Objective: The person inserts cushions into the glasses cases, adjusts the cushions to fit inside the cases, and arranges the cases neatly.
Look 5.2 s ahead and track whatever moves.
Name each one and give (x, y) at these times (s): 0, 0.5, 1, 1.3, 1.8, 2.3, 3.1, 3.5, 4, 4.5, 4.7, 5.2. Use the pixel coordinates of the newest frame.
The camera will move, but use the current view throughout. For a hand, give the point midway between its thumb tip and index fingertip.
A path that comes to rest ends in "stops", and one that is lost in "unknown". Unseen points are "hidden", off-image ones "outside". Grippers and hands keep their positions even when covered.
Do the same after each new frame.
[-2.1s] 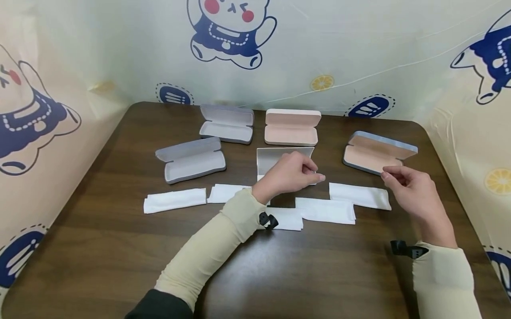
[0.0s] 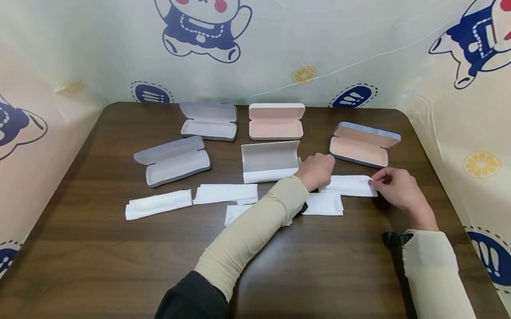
folded white cloth: (349, 185) (350, 183) (354, 175) (357, 171) (360, 160) (363, 151) stops
left hand: (320, 176) (323, 173) (326, 168) (329, 161) (333, 149) (335, 139) (333, 137) (333, 138) (332, 139) (325, 133) (328, 124) (334, 126)
right hand: (364, 181) (366, 180) (371, 176) (376, 171) (380, 163) (381, 153) (380, 150) (380, 151) (379, 152) (388, 146) (396, 136) (391, 135)

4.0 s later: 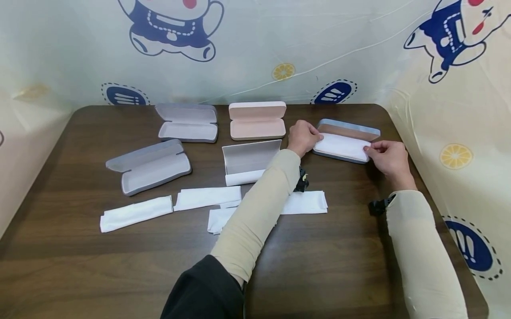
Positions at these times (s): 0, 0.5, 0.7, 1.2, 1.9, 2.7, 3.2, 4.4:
left hand: (314, 136) (306, 131) (309, 122) (315, 124) (311, 138) (305, 142) (282, 164) (262, 198)
right hand: (360, 148) (368, 142) (376, 132) (370, 131) (360, 144) (365, 142) (339, 161) (315, 197)

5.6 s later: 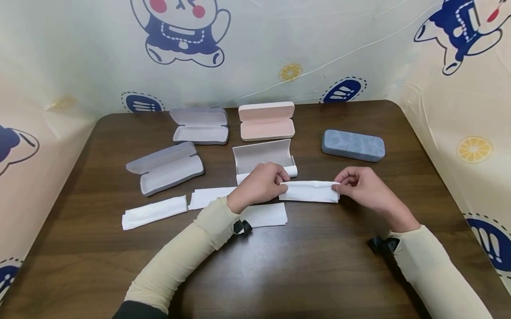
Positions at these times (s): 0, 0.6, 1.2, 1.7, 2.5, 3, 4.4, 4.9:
folded white cloth: (309, 191) (296, 176) (275, 164) (265, 160) (263, 161) stops
left hand: (278, 185) (263, 174) (242, 162) (232, 158) (232, 160) (231, 161) (230, 153) (231, 162)
right hand: (328, 186) (314, 169) (292, 155) (281, 151) (278, 153) (275, 153) (281, 143) (282, 153)

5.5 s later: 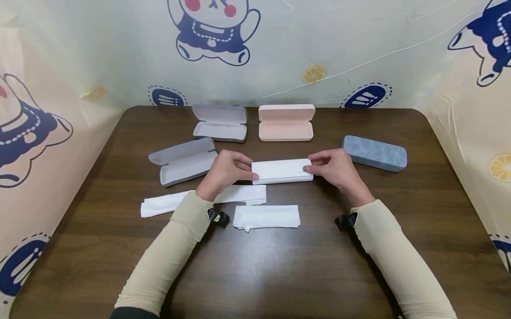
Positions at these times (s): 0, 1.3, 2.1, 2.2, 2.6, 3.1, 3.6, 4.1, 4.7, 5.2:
folded white cloth with ragged edge: (267, 216) (267, 216) (266, 217) (266, 217) (269, 209) (276, 187) (281, 165) (285, 155) (286, 146) (286, 139)
left hand: (248, 171) (231, 213) (232, 214) (231, 214) (233, 206) (243, 186) (249, 162) (253, 151) (254, 142) (255, 137)
right hand: (299, 164) (290, 207) (287, 213) (288, 212) (290, 206) (298, 184) (301, 162) (304, 151) (305, 140) (305, 133)

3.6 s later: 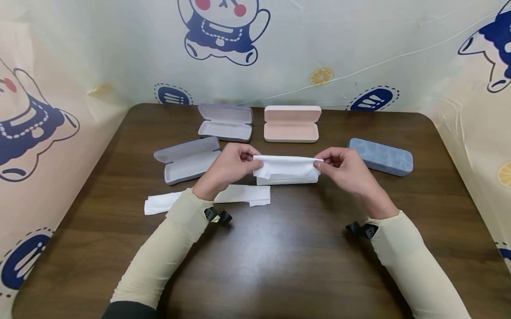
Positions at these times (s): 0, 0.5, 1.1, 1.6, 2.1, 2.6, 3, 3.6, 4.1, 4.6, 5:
folded white cloth with ragged edge: (287, 167) (290, 156) (291, 147) (292, 141) (292, 135) stops
left hand: (255, 163) (258, 151) (260, 142) (261, 137) (261, 132) (262, 128) (261, 125) (262, 130) (262, 130) (261, 130) (254, 125)
right hand: (307, 164) (310, 153) (312, 141) (311, 135) (310, 130) (310, 127) (308, 126) (308, 126) (308, 127) (307, 127) (317, 118)

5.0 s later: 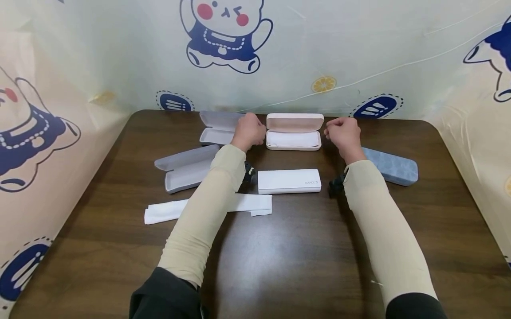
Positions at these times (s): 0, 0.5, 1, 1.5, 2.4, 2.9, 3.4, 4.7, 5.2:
left hand: (256, 132) (262, 122) (262, 121) (264, 132) (256, 144) (241, 159) (230, 180) (211, 195) (210, 198)
right hand: (319, 125) (316, 120) (315, 121) (311, 131) (310, 136) (294, 154) (277, 178) (262, 202) (265, 202)

